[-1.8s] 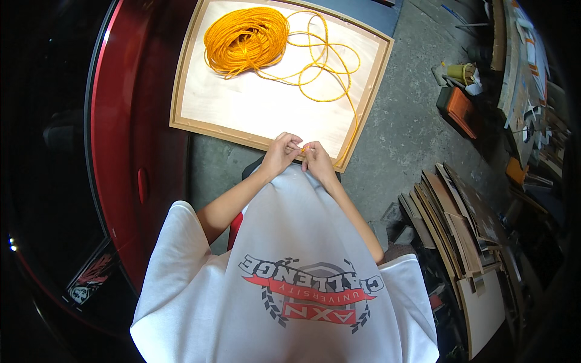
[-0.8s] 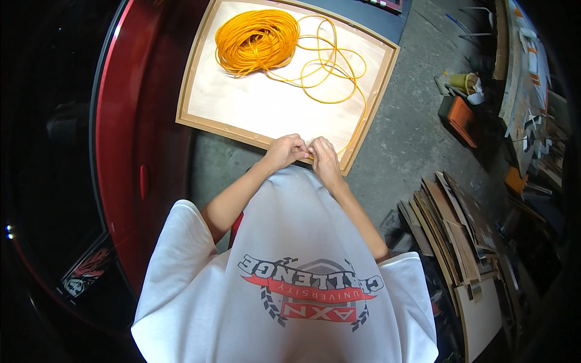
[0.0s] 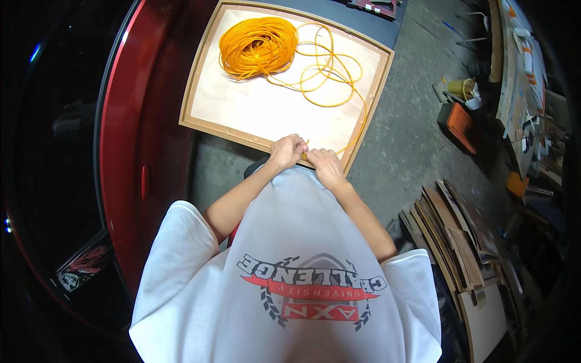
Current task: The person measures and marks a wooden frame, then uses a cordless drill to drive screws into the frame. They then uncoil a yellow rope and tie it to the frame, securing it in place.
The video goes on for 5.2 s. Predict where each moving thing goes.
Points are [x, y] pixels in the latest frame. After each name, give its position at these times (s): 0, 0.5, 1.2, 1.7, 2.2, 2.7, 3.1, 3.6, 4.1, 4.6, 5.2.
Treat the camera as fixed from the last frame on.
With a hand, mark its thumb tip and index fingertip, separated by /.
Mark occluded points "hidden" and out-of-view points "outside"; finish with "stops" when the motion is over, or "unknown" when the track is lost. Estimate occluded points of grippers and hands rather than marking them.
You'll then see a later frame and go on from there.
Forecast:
short length of yellow rope: [306, 152] [312, 149] [310, 152] [303, 158] [309, 164] [311, 157] [311, 159] [308, 155] [310, 152] stops
left hand: [305, 147]/[303, 148] [307, 150]/[306, 149] [307, 153]/[305, 150] [300, 167]/[293, 156] [300, 166]/[290, 157] [304, 157]/[307, 155] [305, 159]/[307, 149] [300, 154]/[297, 152] [307, 152]/[304, 151] stops
right hand: [312, 161]/[308, 156] [316, 155]/[314, 153] [311, 149]/[314, 148] [306, 150]/[306, 154] [314, 147]/[313, 155] [303, 164]/[323, 162] [312, 161]/[320, 163] [320, 155]/[319, 153] [321, 153]/[320, 148] [316, 155]/[316, 153] [314, 152]/[316, 153]

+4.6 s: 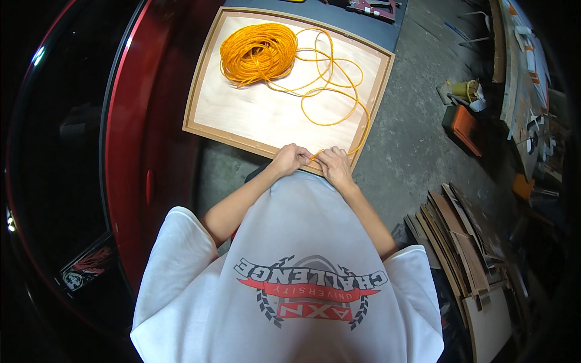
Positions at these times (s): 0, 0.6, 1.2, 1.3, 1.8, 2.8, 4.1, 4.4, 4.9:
short length of yellow rope: [315, 156] [314, 153] [310, 150] [310, 151] [307, 152] [309, 142] [317, 152] stops
right hand: [318, 160]/[318, 158] [316, 157]/[318, 158] [313, 153]/[315, 154] [313, 153]/[315, 153] [311, 151]/[315, 154] [308, 152]/[314, 153] [321, 156]/[323, 155] [319, 155]/[321, 155] [318, 149]/[318, 153]

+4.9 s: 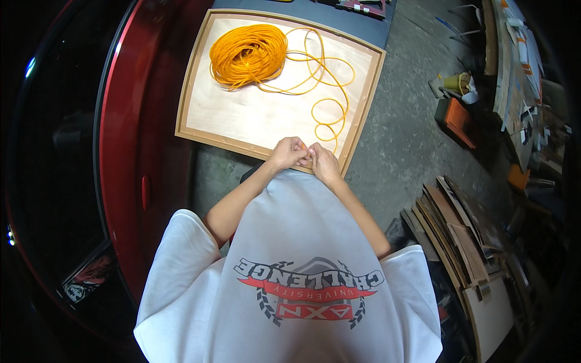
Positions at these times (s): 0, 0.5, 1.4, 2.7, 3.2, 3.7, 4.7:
short length of yellow rope: [308, 151] [305, 154] [315, 156] [359, 111] [351, 105] [351, 103] [351, 99]
left hand: [310, 151]/[305, 152] [304, 152]/[304, 154] [310, 153]/[309, 156] [368, 131]/[352, 114] [368, 119]/[350, 109] [363, 122]/[349, 117] [361, 112]/[344, 112]
right hand: [311, 149]/[312, 152] [311, 149]/[310, 153] [324, 155]/[326, 156] [420, 60]/[420, 59] [380, 25]/[378, 27] [336, 14]/[337, 13] [326, 14]/[326, 13]

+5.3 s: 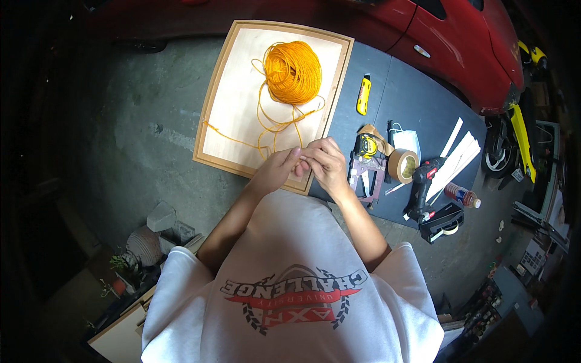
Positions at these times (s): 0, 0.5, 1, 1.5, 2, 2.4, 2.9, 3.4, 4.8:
short length of yellow rope: [254, 146] [247, 148] [240, 146] [233, 132] [235, 126] [238, 138] [230, 121] [211, 139] [252, 178]
yellow utility knife: [363, 95] [368, 85] [340, 151] [286, 200] [269, 184] [441, 213] [364, 137] [384, 121] [384, 121]
left hand: [299, 150]/[301, 168] [274, 159]/[279, 171] [258, 162]/[261, 168] [255, 173]/[256, 173] [258, 181]/[252, 183] [251, 188]/[244, 191] [246, 165]/[250, 154] [243, 172]/[243, 169] [236, 182]/[235, 184]
right hand: [303, 156]/[302, 152] [359, 89]/[373, 88] [337, 158]/[337, 148] [286, 207]/[301, 191] [269, 189]/[285, 193] [437, 204]/[441, 209] [365, 154]/[379, 133] [324, 93]/[348, 76] [341, 38]/[346, 29]

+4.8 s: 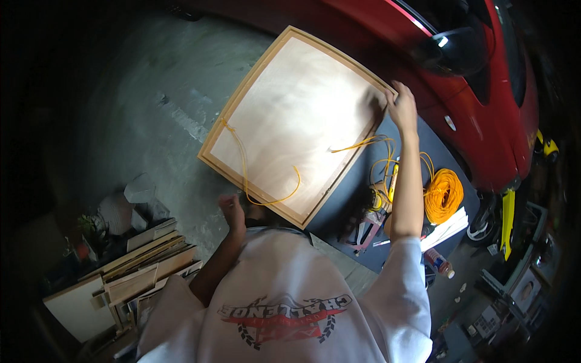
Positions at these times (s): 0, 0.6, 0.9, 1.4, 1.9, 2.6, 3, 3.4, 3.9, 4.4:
wooden picture frame: [298, 125] [291, 128] [267, 118] [220, 94] [273, 133] [287, 140] [295, 143] [302, 139] [303, 127] [303, 127]
short length of yellow rope: [248, 191] [248, 191] [248, 191] [248, 191] [248, 191] [248, 191] [248, 191] [334, 77] [317, 103] [319, 115]
left hand: [234, 192]/[232, 193] [245, 192]/[246, 197] [191, 170]/[196, 178] [128, 106]/[130, 112] [249, 44]/[248, 44] [325, 62]/[327, 58] [304, 70]/[309, 68] [285, 93]/[288, 91] [259, 94]/[262, 93] [274, 57]/[278, 56]
right hand: [388, 90]/[394, 82] [366, 72]/[367, 69] [355, 74]/[361, 73] [292, 104]/[304, 113] [254, 218]/[250, 216] [231, 197]/[226, 191] [231, 195]/[228, 194] [235, 191]/[233, 190] [251, 157]/[263, 166] [269, 87]/[270, 87]

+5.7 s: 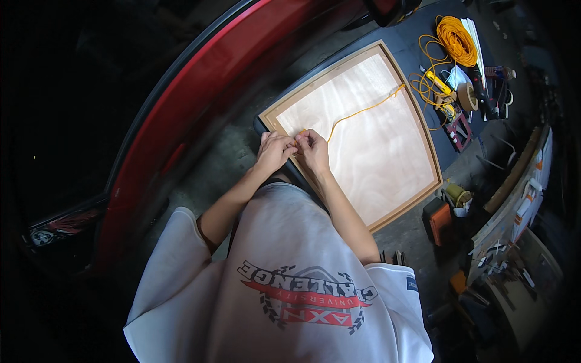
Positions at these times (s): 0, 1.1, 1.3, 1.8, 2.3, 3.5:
short length of yellow rope: [340, 121] [334, 86] [334, 99] [343, 118] [345, 112] [363, 121]
right hand: [298, 136]/[298, 138] [336, 101]/[337, 91] [305, 156]/[305, 151] [300, 154]/[301, 151] [298, 147]/[300, 149] [301, 156]/[303, 154]

